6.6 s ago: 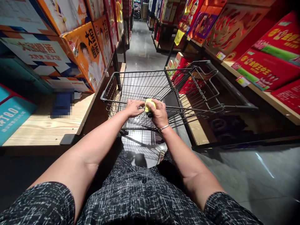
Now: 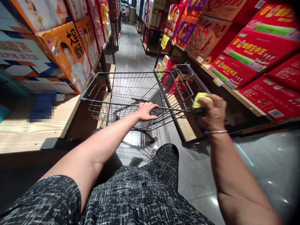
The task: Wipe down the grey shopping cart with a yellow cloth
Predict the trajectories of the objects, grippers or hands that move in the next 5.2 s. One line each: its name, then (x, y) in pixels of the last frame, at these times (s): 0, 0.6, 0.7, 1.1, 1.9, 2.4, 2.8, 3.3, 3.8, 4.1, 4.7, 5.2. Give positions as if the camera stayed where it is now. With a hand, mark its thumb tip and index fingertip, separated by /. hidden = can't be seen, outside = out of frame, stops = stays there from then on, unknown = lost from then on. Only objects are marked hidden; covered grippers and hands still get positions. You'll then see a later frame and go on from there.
grey wire shopping cart: (144, 98) (142, 100) (142, 100) (141, 99) (134, 94) (131, 92) (130, 91) (128, 91) (129, 91) stops
yellow and black cloth: (201, 102) (206, 106) (206, 107) (188, 109) (169, 88) (140, 94) (141, 94) (142, 93) (145, 105) (171, 101) (179, 97) (123, 127)
left hand: (157, 118)/(159, 108) (155, 120)/(161, 106) (154, 119)/(161, 106) (144, 112)/(148, 99) (139, 104)/(139, 98) (133, 104)/(127, 89) (133, 106)/(129, 93) (134, 107)/(129, 93) (131, 106)/(124, 91) (132, 106)/(125, 91) stops
right hand: (198, 112)/(197, 102) (209, 111)/(203, 102) (209, 111)/(204, 102) (193, 116)/(188, 105) (172, 93)/(163, 85) (145, 98)/(138, 94) unknown

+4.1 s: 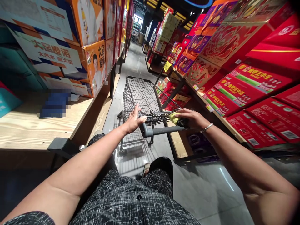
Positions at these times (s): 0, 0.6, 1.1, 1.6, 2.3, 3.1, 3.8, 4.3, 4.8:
grey wire shopping cart: (145, 104) (144, 105) (146, 105) (150, 106) (152, 106) (152, 107) (154, 107) (153, 107) (156, 106)
yellow and black cloth: (177, 119) (182, 115) (146, 137) (196, 126) (134, 133) (209, 146) (201, 126) (198, 123) (183, 123)
left hand: (145, 118)/(138, 103) (146, 117)/(140, 104) (145, 117)/(140, 104) (135, 113)/(135, 102) (133, 112)/(134, 102) (125, 107)/(122, 93) (149, 132)/(148, 122) (143, 122)/(143, 112) (161, 135)/(167, 121)
right hand: (181, 119)/(175, 118) (182, 119)/(183, 116) (153, 140)/(141, 138) (196, 131)/(193, 125) (130, 143)/(123, 142) (206, 144)/(207, 140) (198, 130)/(195, 122) (196, 128)/(196, 119) (180, 129)/(180, 119)

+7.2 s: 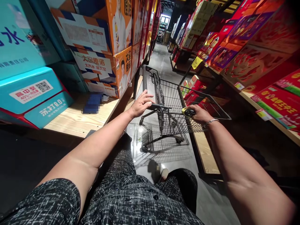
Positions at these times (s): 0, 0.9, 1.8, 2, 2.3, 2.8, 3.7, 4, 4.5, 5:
grey wire shopping cart: (176, 108) (179, 117) (176, 129) (172, 129) (171, 128) (171, 125) (173, 123) stops
yellow and black cloth: (188, 112) (169, 110) (169, 111) (165, 103) (159, 90) (158, 110) (174, 107) (182, 95) (180, 113) (183, 122)
left hand: (150, 104)/(154, 105) (138, 88)/(132, 80) (156, 104)/(149, 91) (154, 105)/(149, 91) (152, 105)/(151, 92) stops
right hand: (188, 116)/(184, 111) (172, 117)/(167, 107) (167, 114)/(169, 109) (164, 107)/(164, 100) (160, 96)/(156, 90) (160, 114)/(156, 111) (175, 110)/(172, 106) (180, 101)/(180, 94) (181, 116)/(177, 113) (178, 125)/(176, 125)

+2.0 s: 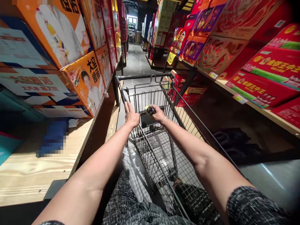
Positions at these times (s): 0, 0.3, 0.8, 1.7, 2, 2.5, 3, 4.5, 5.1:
grey wire shopping cart: (164, 137) (162, 137) (161, 134) (163, 131) (163, 130) (165, 130) (164, 131) (164, 132) (165, 134)
yellow and black cloth: (150, 110) (139, 97) (144, 118) (161, 109) (165, 95) (168, 114) (173, 122) (190, 119) (156, 149)
left hand: (138, 115)/(129, 100) (136, 116)/(131, 101) (136, 115)/(132, 100) (136, 116)/(131, 101) (135, 116)/(131, 101) (136, 117)/(131, 102) (136, 117)/(132, 101) (137, 117)/(133, 101) (138, 113)/(135, 100)
right hand: (150, 114)/(148, 107) (142, 103)/(136, 97) (147, 121)/(143, 119) (162, 112)/(158, 108) (165, 102)/(163, 95) (169, 117)/(165, 114) (169, 126)/(167, 127) (185, 125)/(181, 123) (160, 156)/(153, 149)

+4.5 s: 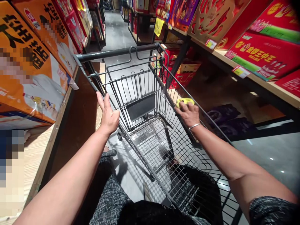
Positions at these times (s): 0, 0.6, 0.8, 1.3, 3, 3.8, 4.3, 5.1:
grey wire shopping cart: (155, 126) (157, 127) (158, 126) (159, 125) (160, 117) (155, 119) (154, 119) (160, 116)
yellow and black cloth: (185, 103) (150, 141) (141, 146) (180, 126) hidden hidden (170, 171) (142, 161)
left hand: (118, 112)/(109, 91) (120, 107)/(112, 89) (128, 113)/(126, 99) (151, 136)/(149, 126) (139, 102)/(141, 102) (145, 139)/(146, 138) (142, 138)/(147, 136) (143, 136)/(141, 118)
right hand: (179, 111)/(175, 109) (154, 147)/(147, 141) (148, 154)/(138, 150) (177, 134)/(176, 135) unknown

